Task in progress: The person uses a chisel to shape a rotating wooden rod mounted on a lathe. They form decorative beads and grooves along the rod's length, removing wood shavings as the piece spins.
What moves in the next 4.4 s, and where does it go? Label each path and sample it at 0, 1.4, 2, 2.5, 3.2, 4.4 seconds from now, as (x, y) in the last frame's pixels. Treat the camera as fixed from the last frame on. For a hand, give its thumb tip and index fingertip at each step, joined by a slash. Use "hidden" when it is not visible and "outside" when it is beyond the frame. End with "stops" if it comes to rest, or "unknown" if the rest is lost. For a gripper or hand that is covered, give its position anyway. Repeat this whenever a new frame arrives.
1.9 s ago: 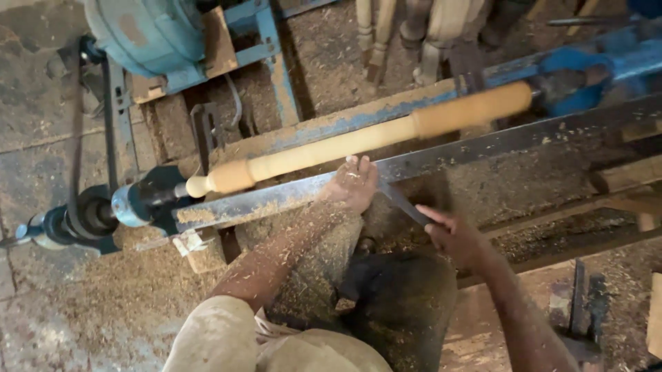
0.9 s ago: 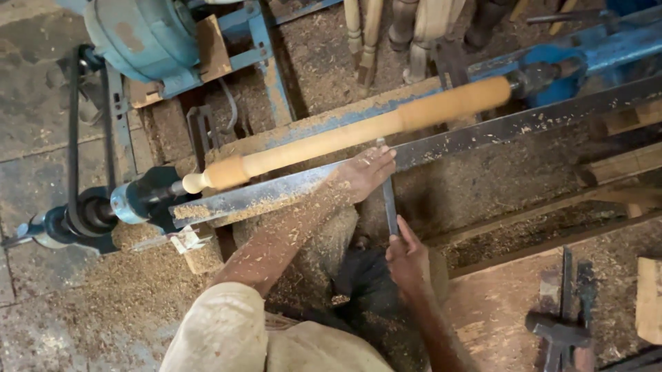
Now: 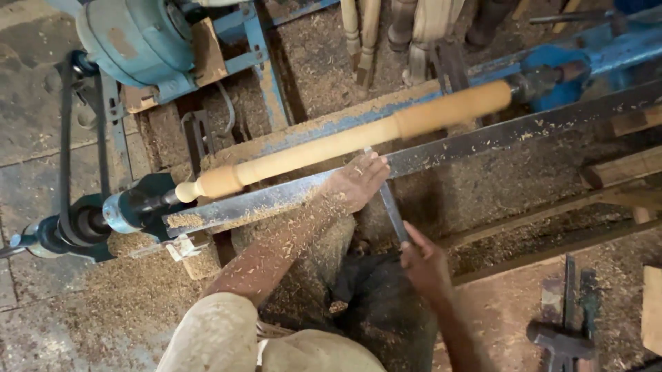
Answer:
narrow steel chisel: (392, 210) (279, 275) (302, 245) stops
left hand: (366, 184)/(380, 164) (265, 283)/(267, 265) (274, 217)/(286, 199) (281, 213)/(288, 196) stops
right hand: (403, 244)/(402, 222) (300, 297)/(289, 268) (316, 287)/(325, 265) (310, 285)/(321, 260) (318, 280)/(323, 255) (310, 285)/(319, 258)

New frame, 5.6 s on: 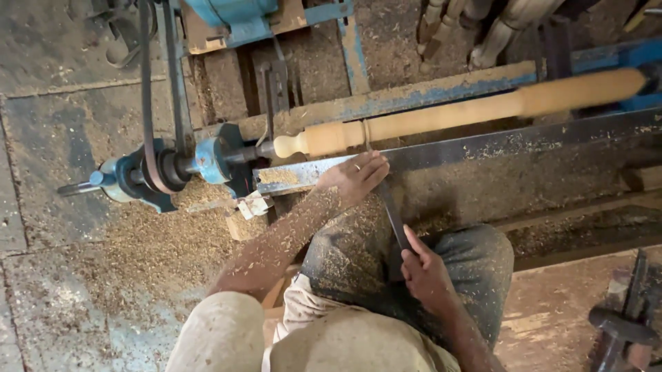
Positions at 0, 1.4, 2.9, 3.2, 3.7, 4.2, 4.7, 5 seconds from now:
right hand: (404, 253)/(405, 228) (399, 258)/(405, 233) (402, 260)/(404, 235) (391, 261)/(394, 237) (403, 257)/(402, 231) (394, 258)/(396, 233) stops

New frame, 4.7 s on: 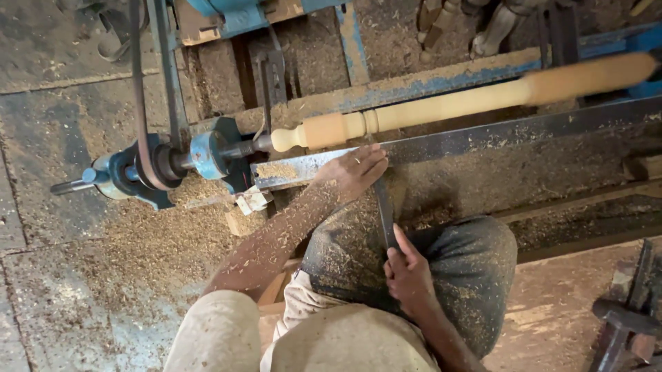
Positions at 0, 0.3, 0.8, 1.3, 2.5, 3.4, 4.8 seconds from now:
narrow steel chisel: (385, 211) (385, 211) (391, 212) (387, 209) (386, 211) (396, 207) (464, 260)
left hand: (366, 177)/(382, 161) (370, 177)/(381, 162) (367, 176)/(381, 161) (365, 175)/(379, 159) (362, 177)/(380, 161) (369, 175)/(385, 157) (466, 282)/(494, 277)
right hand: (390, 252)/(394, 228) (391, 254)/(394, 229) (400, 252)/(403, 226) (395, 251)/(399, 227) (393, 250)/(394, 223) (406, 247)/(405, 221) (429, 235)/(423, 229)

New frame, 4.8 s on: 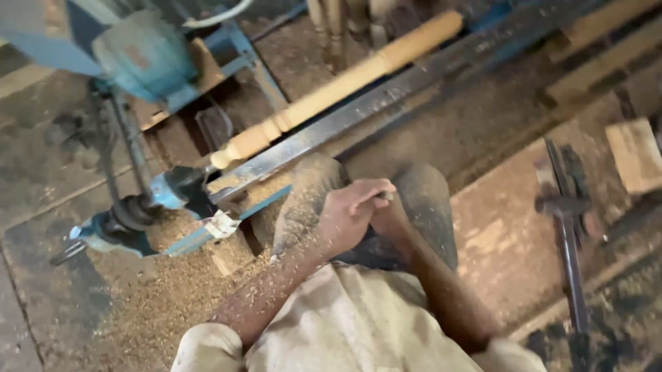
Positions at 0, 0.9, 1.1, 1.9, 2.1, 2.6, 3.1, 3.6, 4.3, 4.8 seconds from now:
narrow steel chisel: (386, 198) (353, 159) (363, 177) (371, 172) (370, 172) (346, 188) (339, 193) stops
left hand: (375, 201)/(389, 187) (326, 147)/(315, 122) (358, 163)/(365, 154) (364, 169)/(369, 147) (363, 169)/(368, 147) (313, 175)/(316, 150) (318, 170)/(323, 152) stops
right hand: (365, 199)/(360, 196) (364, 184)/(362, 194) (362, 181)/(359, 174) (356, 181)/(351, 170) (356, 180)/(352, 168) (362, 216)/(356, 205) (352, 224)/(352, 209) (354, 218)/(353, 203) stops

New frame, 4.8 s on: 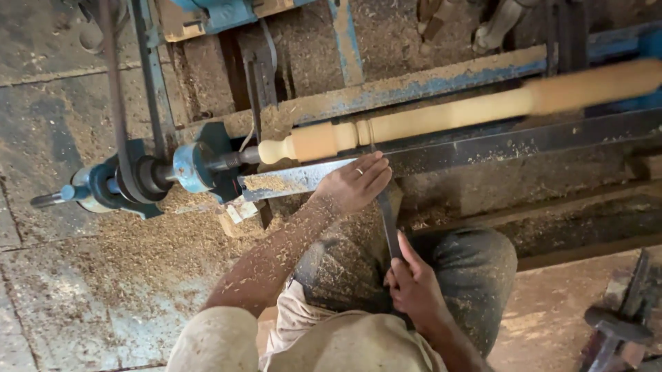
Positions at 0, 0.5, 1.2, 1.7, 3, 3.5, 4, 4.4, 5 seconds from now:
narrow steel chisel: (389, 221) (389, 215) (387, 219) (391, 217) (391, 215) (475, 274) (422, 295) stops
left hand: (375, 185)/(385, 170) (371, 187)/(384, 168) (370, 188)/(386, 171) (371, 186)/(384, 170) (368, 186)/(383, 168) (401, 205)/(410, 168) (453, 288)/(461, 261) (340, 268)/(334, 248) (338, 247)/(335, 229)
right hand: (395, 263)/(398, 235) (397, 260)/(400, 231) (388, 265)/(394, 236) (400, 261)/(402, 231) (397, 257)/(397, 228) (482, 333)/(499, 319) (564, 304)/(547, 315) (549, 236)/(542, 248) (538, 230)/(536, 236)

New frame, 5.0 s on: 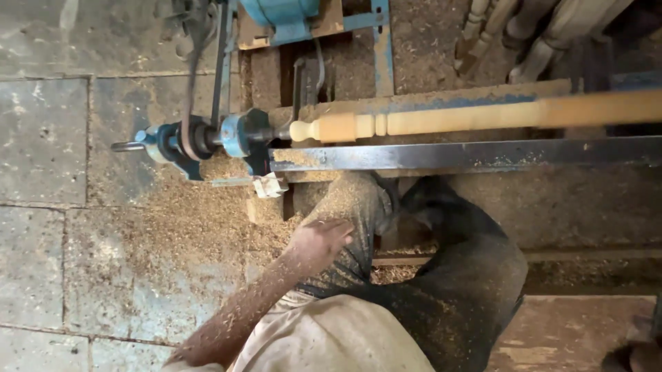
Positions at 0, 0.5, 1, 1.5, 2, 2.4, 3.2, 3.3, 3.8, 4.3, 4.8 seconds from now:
wide blue-bladed chisel: outside outside outside (590, 312) (369, 165) (371, 139) (378, 156) (378, 156) (382, 153) stops
left hand: (351, 238)/(351, 224) (322, 234)/(324, 221) (368, 241)/(371, 227) (359, 238)/(365, 221) (366, 188)/(379, 175) (368, 181)/(377, 171) (371, 186)/(378, 177) (370, 187)/(378, 177) (368, 189)/(382, 176) stops
right hand: (569, 285)/(567, 292) (623, 364)/(628, 367) outside (517, 300)/(523, 286) (389, 241)/(390, 225) (388, 234)/(392, 216) (388, 237)/(393, 218) (389, 237)/(394, 219) (395, 236)/(398, 217) stops

